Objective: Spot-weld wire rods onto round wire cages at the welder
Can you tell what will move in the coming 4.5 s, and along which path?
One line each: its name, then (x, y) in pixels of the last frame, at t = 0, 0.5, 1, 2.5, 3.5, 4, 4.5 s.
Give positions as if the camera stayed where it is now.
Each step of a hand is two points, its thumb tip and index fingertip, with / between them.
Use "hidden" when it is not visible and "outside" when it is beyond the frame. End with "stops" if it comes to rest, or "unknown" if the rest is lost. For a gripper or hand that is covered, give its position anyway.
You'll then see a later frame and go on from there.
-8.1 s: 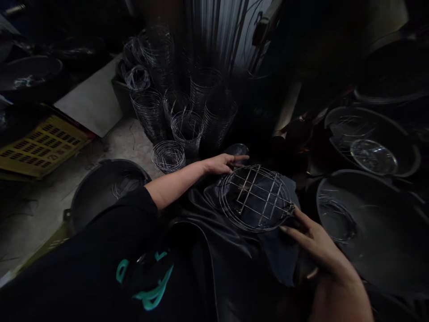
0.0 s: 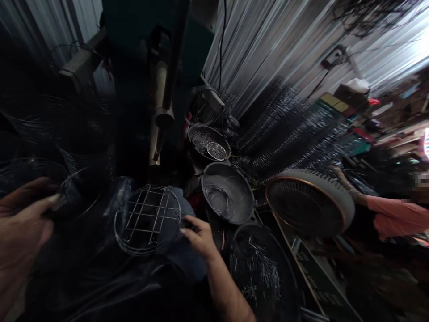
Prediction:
round wire cage: (148, 219) (145, 219) (149, 219) (154, 215) (154, 220) (136, 224) (171, 218)
thin wire ring: (147, 223) (144, 224) (148, 224) (153, 220) (154, 224) (134, 229) (169, 226)
thin wire ring: (148, 219) (145, 220) (148, 221) (154, 216) (154, 220) (136, 225) (171, 219)
thin wire ring: hidden (145, 205) (150, 215) (156, 212) (155, 217) (138, 219) (173, 211)
right hand: (185, 224)/(183, 214) (170, 208)/(173, 193) (167, 221)/(177, 201) unknown

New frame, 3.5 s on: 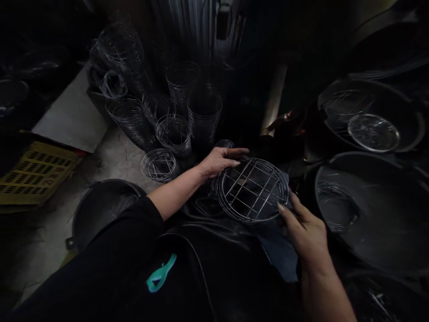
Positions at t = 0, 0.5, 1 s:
round wire cage: (252, 190) (239, 186) (273, 198)
thin wire ring: (251, 193) (236, 190) (269, 205)
thin wire ring: (252, 191) (238, 187) (272, 199)
thin wire ring: (254, 188) (241, 183) (278, 192)
right hand: (279, 204)/(285, 192) (262, 212)/(267, 189) (320, 248)/(318, 229)

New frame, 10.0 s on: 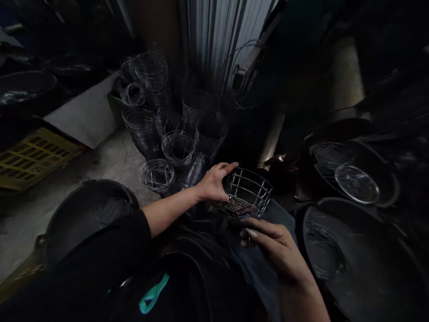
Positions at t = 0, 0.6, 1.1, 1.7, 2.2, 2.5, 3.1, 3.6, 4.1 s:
round wire cage: (246, 194) (250, 201) (259, 190) (274, 170) (275, 166) (276, 162) (264, 178) (250, 191) (259, 193)
thin wire ring: (245, 200) (249, 207) (258, 196) (273, 176) (273, 172) (275, 168) (263, 184) (249, 197) (258, 199)
thin wire ring: (247, 193) (251, 200) (260, 189) (274, 170) (274, 165) (276, 161) (264, 176) (250, 190) (260, 192)
thin wire ring: (249, 185) (252, 193) (262, 182) (276, 162) (275, 157) (277, 153) (265, 167) (252, 182) (261, 183)
short wire rod: (247, 229) (250, 222) (253, 199) (266, 172) (268, 162) (270, 158) hidden hidden hidden
left hand: (235, 205)/(239, 163) (243, 214)/(247, 172) (252, 205)/(254, 165) (263, 183)/(264, 145) (263, 174)/(264, 139) (265, 171)/(265, 135) (242, 185)/(241, 152) (236, 201)/(241, 161) (251, 201)/(252, 165)
right hand: (249, 230)/(241, 221) (249, 229)/(241, 222) (260, 208)/(252, 200) (276, 182)/(268, 178) (277, 172)/(271, 168) (294, 179)/(297, 163) (256, 228)/(254, 206) (248, 233)/(245, 210) (262, 211)/(254, 197)

